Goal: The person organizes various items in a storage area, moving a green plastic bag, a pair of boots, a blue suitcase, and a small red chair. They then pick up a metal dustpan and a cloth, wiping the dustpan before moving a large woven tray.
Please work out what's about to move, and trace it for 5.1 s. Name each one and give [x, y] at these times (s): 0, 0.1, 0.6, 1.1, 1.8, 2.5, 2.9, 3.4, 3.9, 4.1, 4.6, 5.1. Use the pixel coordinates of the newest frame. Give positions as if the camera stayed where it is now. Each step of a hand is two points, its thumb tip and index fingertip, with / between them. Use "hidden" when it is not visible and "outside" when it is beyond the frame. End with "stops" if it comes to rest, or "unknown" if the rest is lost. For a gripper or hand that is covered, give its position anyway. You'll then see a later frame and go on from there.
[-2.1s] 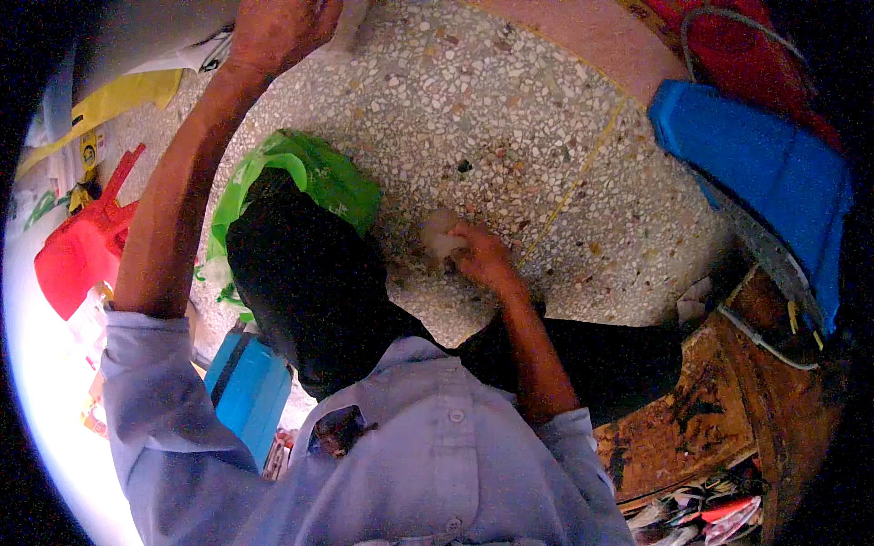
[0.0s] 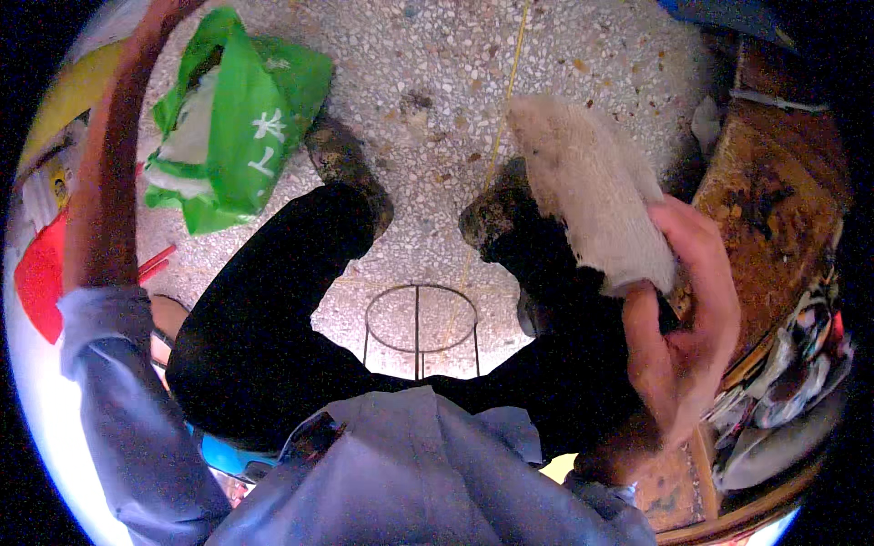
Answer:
gray cleaning cloth: [590, 191] [591, 210] [538, 387] [521, 229] [481, 173] [453, 185] hidden hidden hidden hidden [425, 234] [425, 234]
green bag: [235, 123] [235, 123] [235, 123] [235, 123] [235, 123] [235, 123] [235, 123] [245, 118] [189, 139] [180, 130] outside [658, 88]
left hand: outside [200, 32]/outside [221, 252]/[201, 208] [363, 205]/[338, 135] [326, 192]/[307, 132] [305, 166]/[294, 116] [437, 217]/[442, 189] [468, 184]/[463, 160] [461, 194]/[466, 162] [461, 185]/[470, 144] [549, 213]/[651, 139] [516, 169]/[562, 103]
right hand: [656, 284]/[654, 212] [641, 293]/[652, 229] [593, 264]/[597, 205] [543, 192]/[562, 140] [477, 168]/[487, 158] [462, 193]/[467, 178] [423, 160]/[424, 148] [215, 150]/[226, 114] [158, 143]/[170, 131] [148, 103]/[160, 89] outside [739, 120]/[734, 119]

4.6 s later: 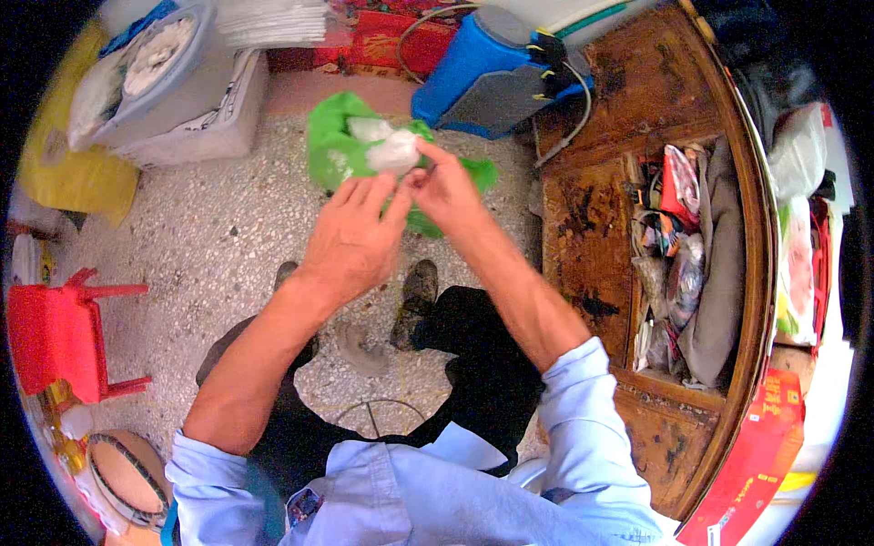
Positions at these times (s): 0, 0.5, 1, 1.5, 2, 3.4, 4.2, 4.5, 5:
green bag: [380, 147] [480, 191] [464, 198] [459, 194] [460, 192] [491, 228] [483, 223] [475, 186] [482, 147]
left hand: [392, 224]/[399, 188] [386, 229]/[392, 200] [382, 231]/[383, 212] [374, 238]/[373, 216] [343, 248]/[338, 223] [341, 265]/[338, 236] [343, 271]/[338, 240] [344, 274]/[336, 246] [338, 277]/[333, 250]
right hand: [412, 141]/[404, 143] [523, 177]/[523, 179] [491, 193]/[490, 195] [451, 217]/[467, 177] [446, 220]/[468, 191] [503, 257]/[493, 253] [493, 257]/[489, 252] [493, 200]/[489, 199] [502, 152]/[502, 153]

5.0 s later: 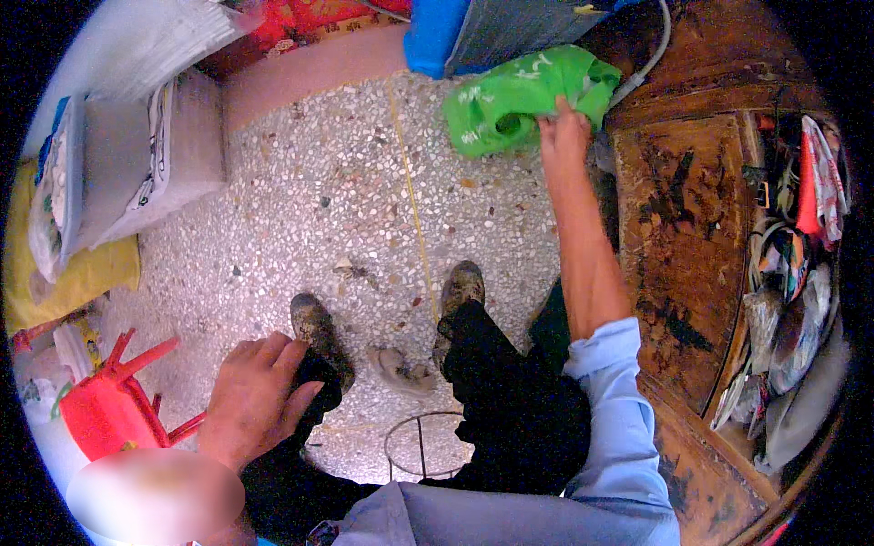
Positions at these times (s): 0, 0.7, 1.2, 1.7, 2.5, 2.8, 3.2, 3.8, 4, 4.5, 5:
green bag: [527, 102] [540, 107] [542, 117] [547, 107] [551, 113] stops
pair of black boots: [564, 425] [564, 425] [564, 425] [564, 425] [564, 425] [564, 425] [564, 425] [577, 453] [592, 464] [624, 301] [572, 238]
left hand: [315, 386]/[301, 350] [314, 384]/[299, 347] [312, 386]/[297, 349] [310, 382]/[296, 347] [308, 370]/[301, 336] [311, 358]/[305, 329] [314, 350]/[303, 318] [315, 346]/[302, 315] [313, 347]/[299, 315] [305, 346]/[291, 315] [316, 356]/[302, 327]
right hand: [563, 98]/[563, 98] [565, 119]/[559, 124] [556, 180]/[539, 181] [541, 129]/[533, 126] [611, 346]/[605, 344] [597, 393]/[594, 395] [570, 423]/[586, 412] [593, 449]/[596, 439] [638, 460]/[636, 450] [682, 315]/[674, 280] [633, 241]/[617, 207]

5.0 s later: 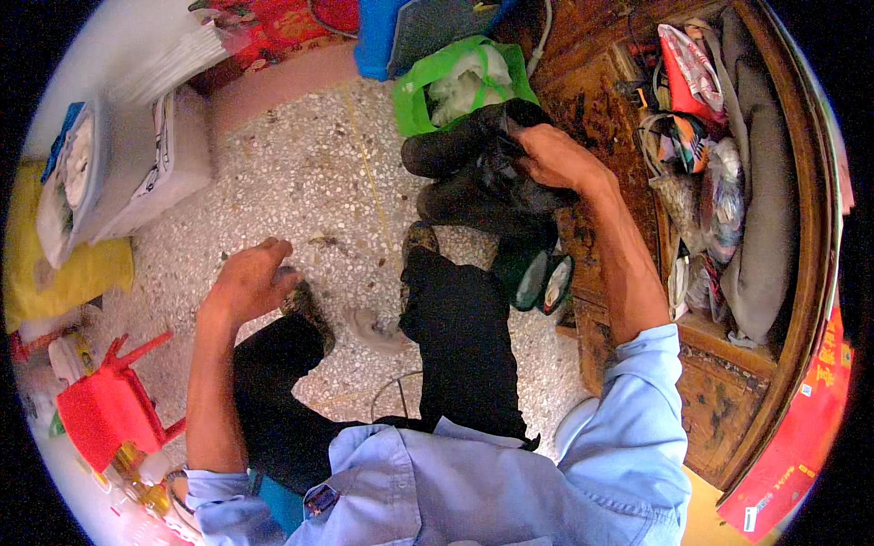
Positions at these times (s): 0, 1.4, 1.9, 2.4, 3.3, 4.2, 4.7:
right hand: [530, 158]/[511, 136] [508, 229]/[506, 226] [414, 195]/[428, 167] [430, 221]/[434, 211] [505, 178]/[495, 172] [505, 264]/[506, 256] [527, 277]/[545, 277]

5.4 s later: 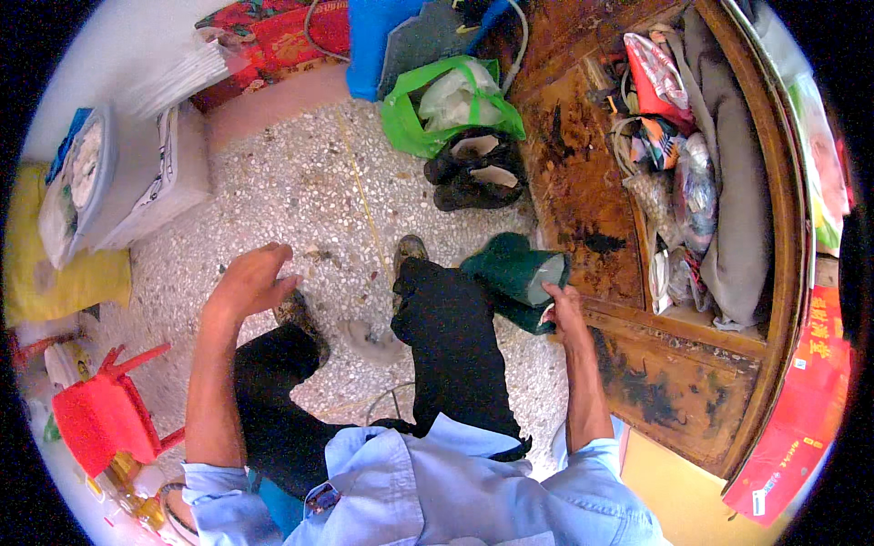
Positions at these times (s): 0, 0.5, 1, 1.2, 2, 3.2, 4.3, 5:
pair of green rubber boots: [519, 280] [540, 130] [468, 86] [453, 83] [456, 91] [448, 78] [469, 106] [462, 112]
right hand: [545, 283]/[543, 289] [594, 128]/[591, 129] [496, 59]/[493, 71] [469, 52]/[470, 64] [477, 68]/[473, 76] [490, 55]/[484, 48] [515, 90]/[499, 83] [520, 101]/[499, 86]

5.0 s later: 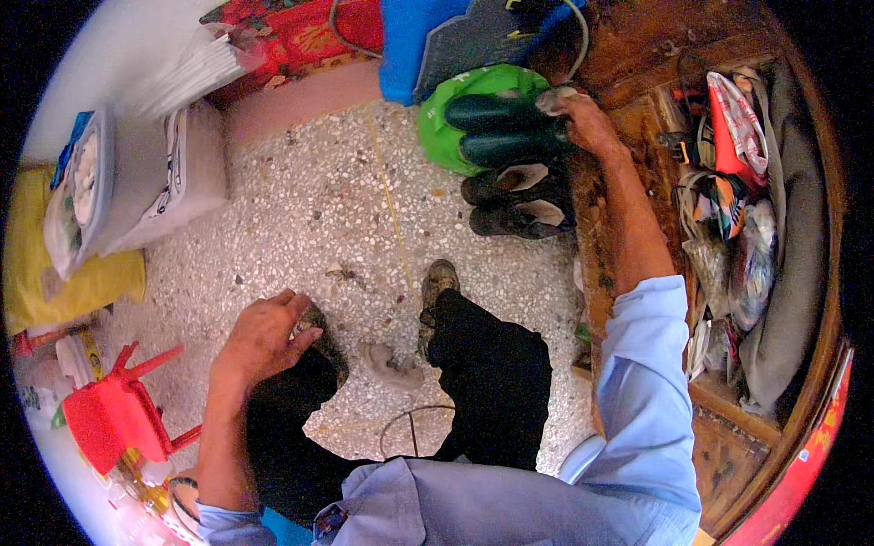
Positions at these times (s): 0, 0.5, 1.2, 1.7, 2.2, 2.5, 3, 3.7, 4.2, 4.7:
blue suitcase: [284, 528] [284, 528] [284, 528] [284, 528] [284, 528] [284, 528] [284, 528] outside outside [203, 502]
left hand: [314, 332]/[300, 313] [318, 330]/[305, 307] [321, 320]/[315, 300] [348, 370]/[344, 359] [379, 484]/[367, 479] [363, 522]/[347, 520] [298, 540]/[277, 540] outside outside [175, 475]/[182, 493]
right hand: [578, 123]/[555, 104] [583, 125]/[583, 100] [453, 284]/[448, 278] [458, 275]/[462, 269] [450, 259]/[455, 255] [449, 240]/[454, 236] [446, 246]/[452, 239] [442, 262]/[444, 260] [447, 265]/[450, 260] [450, 272]/[453, 270]

